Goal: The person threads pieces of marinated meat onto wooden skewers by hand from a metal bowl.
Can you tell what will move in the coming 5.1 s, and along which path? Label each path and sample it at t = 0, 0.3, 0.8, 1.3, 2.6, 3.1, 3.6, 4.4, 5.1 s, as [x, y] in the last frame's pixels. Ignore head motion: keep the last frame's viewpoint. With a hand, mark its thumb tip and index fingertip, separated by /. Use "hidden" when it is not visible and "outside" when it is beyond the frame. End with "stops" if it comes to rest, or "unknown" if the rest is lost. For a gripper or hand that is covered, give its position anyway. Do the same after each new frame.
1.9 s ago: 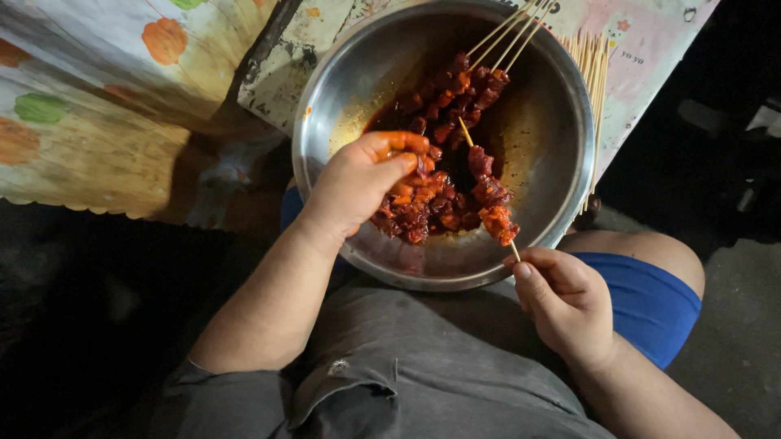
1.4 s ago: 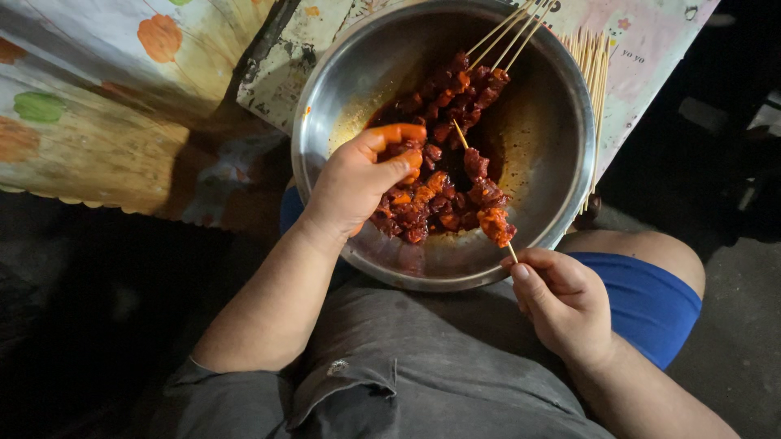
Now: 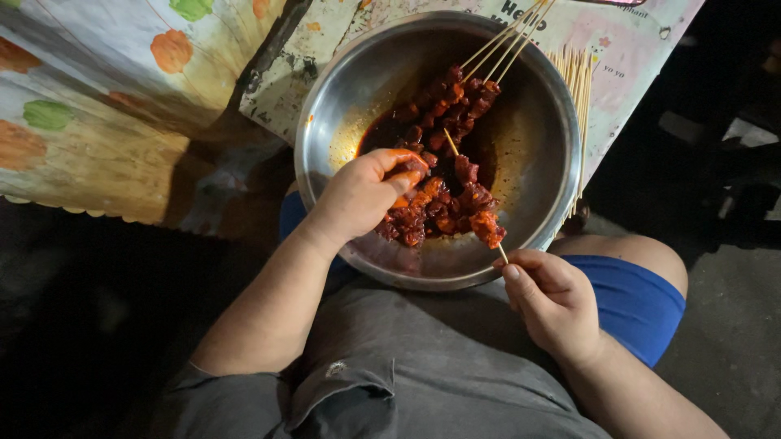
wooden skewer with marinated meat: [477, 200] [478, 199] [474, 202] [455, 210] [457, 213] [459, 214] [466, 209] [483, 198] [465, 210]
marinated meat piece: [412, 169] [412, 168] [404, 149] [405, 144] [416, 156] [427, 170] [434, 161] [459, 146] [434, 160]
left hand: [413, 177]/[421, 164] [408, 176]/[416, 167] [398, 140]/[419, 132] [392, 136]/[412, 145] [410, 151]/[414, 144] [419, 168]/[421, 157] [416, 173]/[429, 152] [428, 182]/[426, 158] [443, 159]/[456, 159]
right hand: [512, 273]/[500, 263] [513, 275]/[502, 264] [509, 275]/[496, 267] [500, 283]/[489, 274] [500, 278]/[494, 268] [498, 282]/[489, 270] [507, 278]/[497, 269] [516, 272]/[504, 268] [496, 277]/[498, 266]

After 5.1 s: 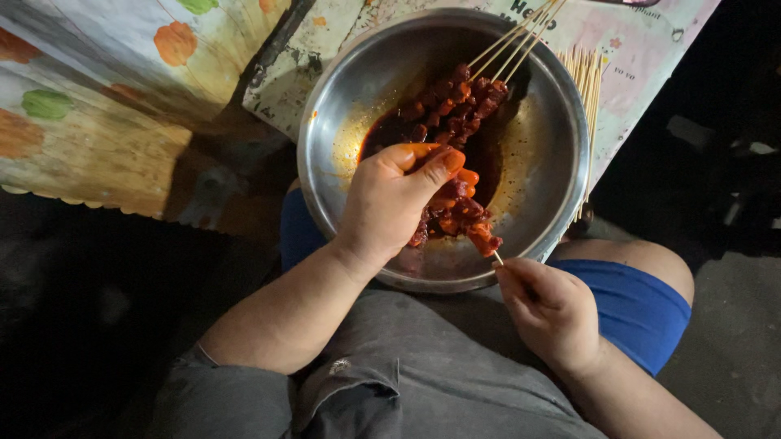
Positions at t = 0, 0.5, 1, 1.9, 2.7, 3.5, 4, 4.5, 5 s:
wooden skewer with marinated meat: [470, 210] [470, 208] [471, 201] [509, 179] [511, 94] stops
wooden skewer: hidden hidden hidden hidden hidden hidden [620, 160] [575, 220] [527, 187]
marinated meat piece: [442, 160] [440, 157] [448, 147] [486, 121] hidden hidden hidden hidden hidden
left hand: [451, 158]/[463, 159] [442, 162]/[457, 145] [470, 192]/[480, 166] [468, 231]/[457, 149] [425, 237]/[416, 196] [423, 234]/[417, 192] [421, 231]/[409, 204] [403, 190]/[434, 160] [414, 176]/[426, 177]
right hand: [501, 277]/[503, 267] [507, 277]/[498, 268] [502, 271]/[499, 263] [539, 263]/[537, 242] [605, 58]/[598, 35] [575, 152]/[582, 161] [625, 128]/[626, 133] [621, 303]/[593, 298] [549, 262]/[532, 251]

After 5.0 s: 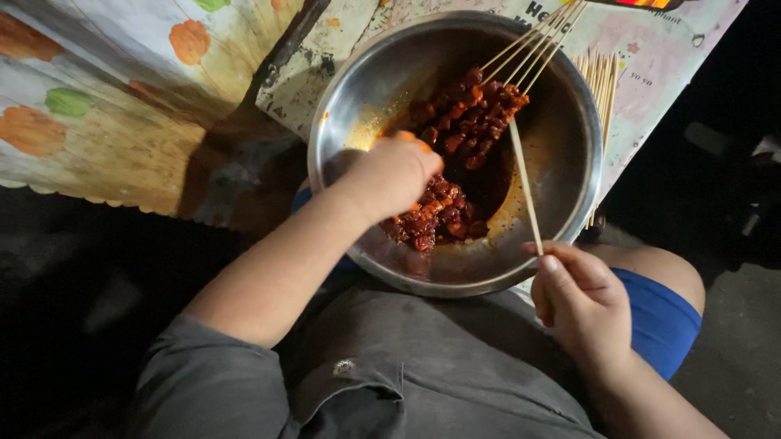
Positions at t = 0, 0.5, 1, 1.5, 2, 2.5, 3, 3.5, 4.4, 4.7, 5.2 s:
wooden skewer: [527, 190] [507, 203] [511, 198] [504, 201] [505, 200] [500, 203] [480, 213] [466, 218] [470, 216] stops
marinated meat piece: hidden hidden [439, 156] [433, 162] [419, 149] [418, 151] [429, 152] [426, 153] [441, 169] [449, 173] [459, 181]
left hand: [417, 176]/[428, 178] [425, 202]/[422, 197] [431, 147]/[447, 137] [432, 157]/[439, 147] [425, 165]/[435, 129] [422, 153]/[425, 146] [412, 136]/[433, 138] [414, 133]/[431, 133] [438, 158]/[447, 155] [444, 166]/[457, 161] [439, 166]/[451, 153]
right hand: [548, 264]/[531, 253] [532, 274]/[519, 265] [533, 269]/[520, 260] [528, 271]/[515, 262] [529, 271]/[516, 260] [523, 274]/[512, 264] [505, 278]/[500, 270] [501, 282]/[491, 279] stops

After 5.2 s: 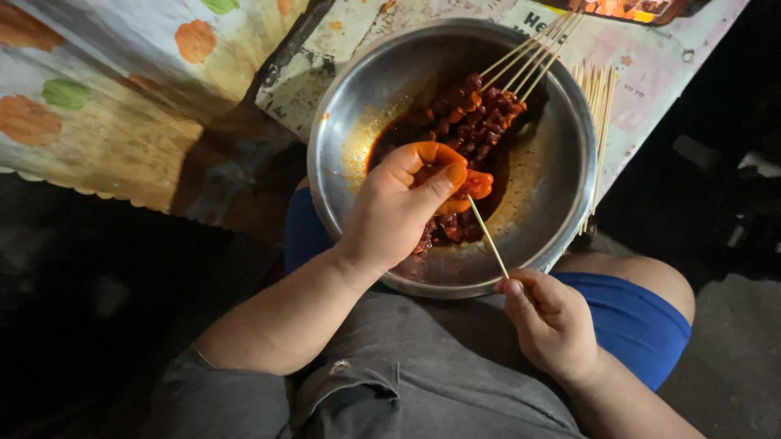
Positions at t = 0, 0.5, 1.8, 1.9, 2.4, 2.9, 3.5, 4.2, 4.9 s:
wooden skewer: [481, 222] [485, 229] [504, 206] [503, 208] [500, 208] [502, 207] [486, 216] [470, 219] [472, 225]
marinated meat piece: [471, 184] [483, 209] [505, 205] [504, 206] [501, 208] [503, 207] [486, 216] [474, 225] [479, 234]
marinated meat piece: hidden hidden hidden hidden hidden [432, 160] [437, 151] [433, 155] [441, 178]
left hand: [452, 168]/[463, 155] [476, 203]/[487, 203] [407, 168]/[405, 159] [398, 177]/[396, 175] [413, 201]/[412, 199] [433, 171]/[445, 156] [418, 133]/[437, 131] [430, 149]/[441, 144] [447, 184]/[462, 179]
right hand: [509, 287]/[500, 286] [511, 289]/[501, 288] [525, 277]/[510, 270] [525, 277]/[510, 270] [524, 279]/[509, 272] [525, 277]/[510, 271] [513, 284]/[501, 277] [505, 285]/[497, 278] [508, 290]/[501, 279]

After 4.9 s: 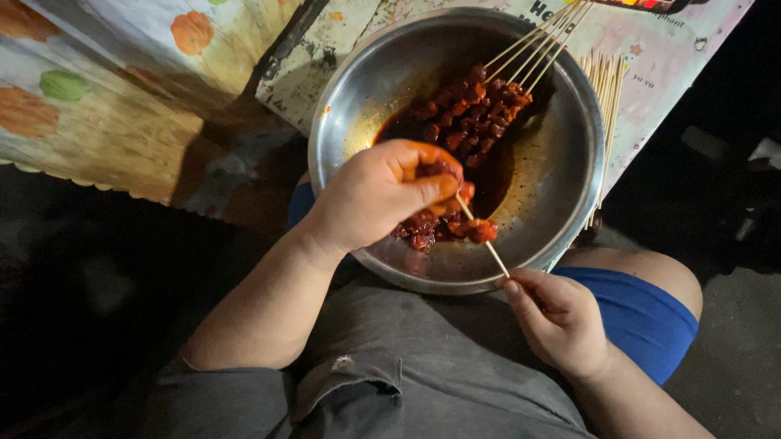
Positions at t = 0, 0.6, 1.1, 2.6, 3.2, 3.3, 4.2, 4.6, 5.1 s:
wooden skewer: [473, 222] [484, 216] [480, 224] [485, 227] [495, 219] [498, 217] [494, 209] [494, 209] [493, 220]
marinated meat piece: [481, 230] [489, 224] [487, 234] [491, 235] [500, 223] [507, 223] [507, 239] [502, 224] [498, 235]
marinated meat piece: [442, 174] [459, 174] [463, 195] [472, 197] [490, 199] [488, 201] [488, 192] [492, 189] [488, 209]
left hand: [448, 180]/[463, 175] [434, 160]/[462, 157] [453, 187]/[470, 182] [463, 180]/[484, 168] [497, 213]/[518, 179] [505, 221]/[515, 202] [509, 255]/[515, 186] [476, 197]/[489, 159] [486, 208]/[501, 210]

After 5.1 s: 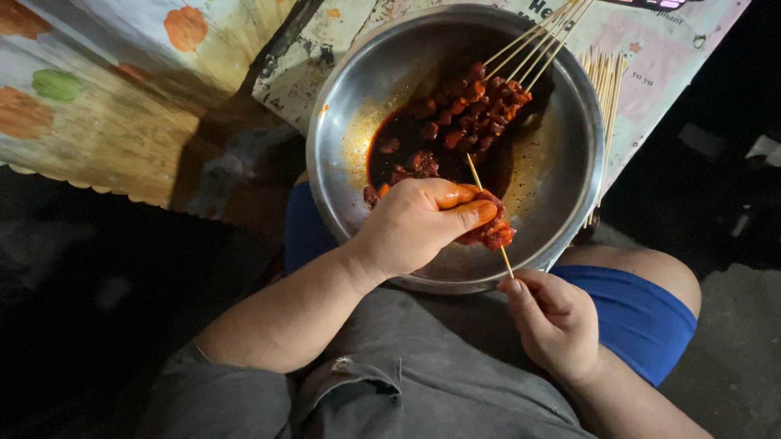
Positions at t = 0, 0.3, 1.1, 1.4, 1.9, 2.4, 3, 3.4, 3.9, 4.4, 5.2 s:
wooden skewer: [492, 219] [518, 197] [525, 206] [525, 203] [484, 216] [477, 219] [482, 218] [484, 220] [481, 223] [484, 230] [509, 189]
marinated meat piece: [497, 234] [525, 215] [530, 223] [532, 221] [494, 231] [488, 235] [491, 234] [494, 237] [490, 233] [479, 215] [518, 208]
marinated meat piece: [487, 209] [516, 192] [523, 201] [525, 198] [480, 212] [475, 216] [482, 218] [483, 220] [478, 215] [467, 195] [508, 185]
marinated meat piece: hidden hidden hidden [475, 194] [440, 144] [441, 155] [459, 167] [464, 174] [455, 181] [449, 161] [494, 150]
left hand: [485, 208]/[500, 210] [461, 190]/[469, 167] [471, 234]/[474, 234] [480, 211]/[477, 191] [417, 127]/[437, 126] [436, 141]/[449, 136] [456, 168]/[463, 158] [451, 158]/[465, 156] [458, 175]/[470, 169] [448, 155]/[455, 153] [455, 191]/[450, 174]
right hand: [513, 288]/[503, 284] [537, 275]/[522, 271] [542, 279]/[530, 275] [543, 278]/[530, 275] [515, 283]/[504, 278] [508, 283]/[499, 277] [508, 284]/[501, 278] [511, 284]/[501, 281] [516, 287]/[520, 275] [479, 431]/[439, 389] [531, 260]/[524, 254]

